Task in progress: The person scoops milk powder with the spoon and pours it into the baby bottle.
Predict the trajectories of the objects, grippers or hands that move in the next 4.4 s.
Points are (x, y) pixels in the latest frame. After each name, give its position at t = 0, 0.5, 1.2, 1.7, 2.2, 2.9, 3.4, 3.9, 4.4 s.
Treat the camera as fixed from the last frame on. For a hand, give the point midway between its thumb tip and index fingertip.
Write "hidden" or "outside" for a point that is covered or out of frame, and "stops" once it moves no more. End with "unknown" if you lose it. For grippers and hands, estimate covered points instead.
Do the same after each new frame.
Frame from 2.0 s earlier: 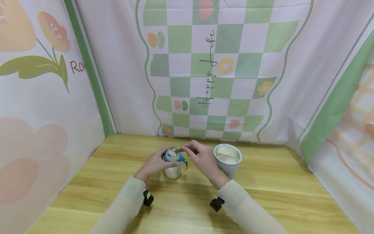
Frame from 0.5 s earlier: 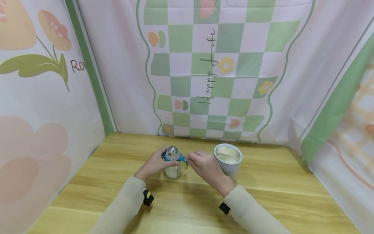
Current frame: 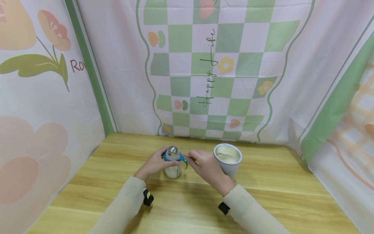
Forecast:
metal measuring spoon: (181, 154) (183, 149) (193, 144) (204, 142) (218, 140) (234, 144) (233, 152) (232, 154) (231, 155)
left hand: (184, 153) (183, 153) (184, 154) (184, 154) (191, 148) (202, 145) (220, 152) (227, 154) (232, 154)
right hand: (194, 159) (196, 151) (210, 143) (221, 140) (237, 138) (252, 143) (250, 149) (247, 151) (243, 154)

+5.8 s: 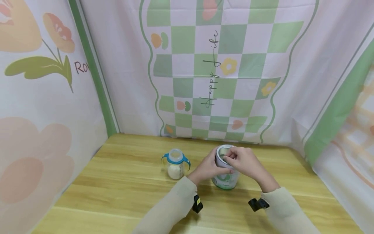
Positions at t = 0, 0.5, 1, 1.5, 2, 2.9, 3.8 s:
metal measuring spoon: (225, 157) (226, 157) (233, 157) (233, 155) (233, 155) (240, 155) (238, 148)
right hand: (233, 159) (236, 154) (247, 152) (248, 152) (249, 152) (259, 150) (257, 145)

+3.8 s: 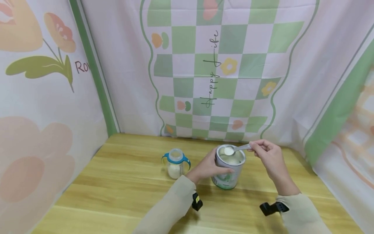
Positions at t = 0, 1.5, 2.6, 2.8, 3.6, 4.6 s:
metal measuring spoon: (238, 148) (213, 144) (192, 144) (189, 144) (185, 149) (183, 155)
left hand: (238, 158) (210, 145) (190, 154) stops
right hand: (257, 145) (231, 139) (209, 139) (206, 140) (197, 149) (196, 160)

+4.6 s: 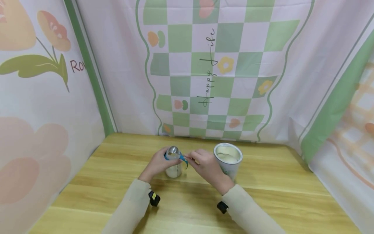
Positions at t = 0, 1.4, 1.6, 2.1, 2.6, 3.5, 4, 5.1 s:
metal measuring spoon: (181, 154) (182, 149) (184, 148) (190, 144) (201, 141) (226, 140) (232, 147) (233, 157)
left hand: (187, 154) (187, 153) (186, 153) (187, 154) (186, 153) (194, 146) (207, 146) (228, 154)
right hand: (193, 159) (196, 152) (199, 148) (207, 142) (219, 138) (244, 136) (250, 141) (243, 152)

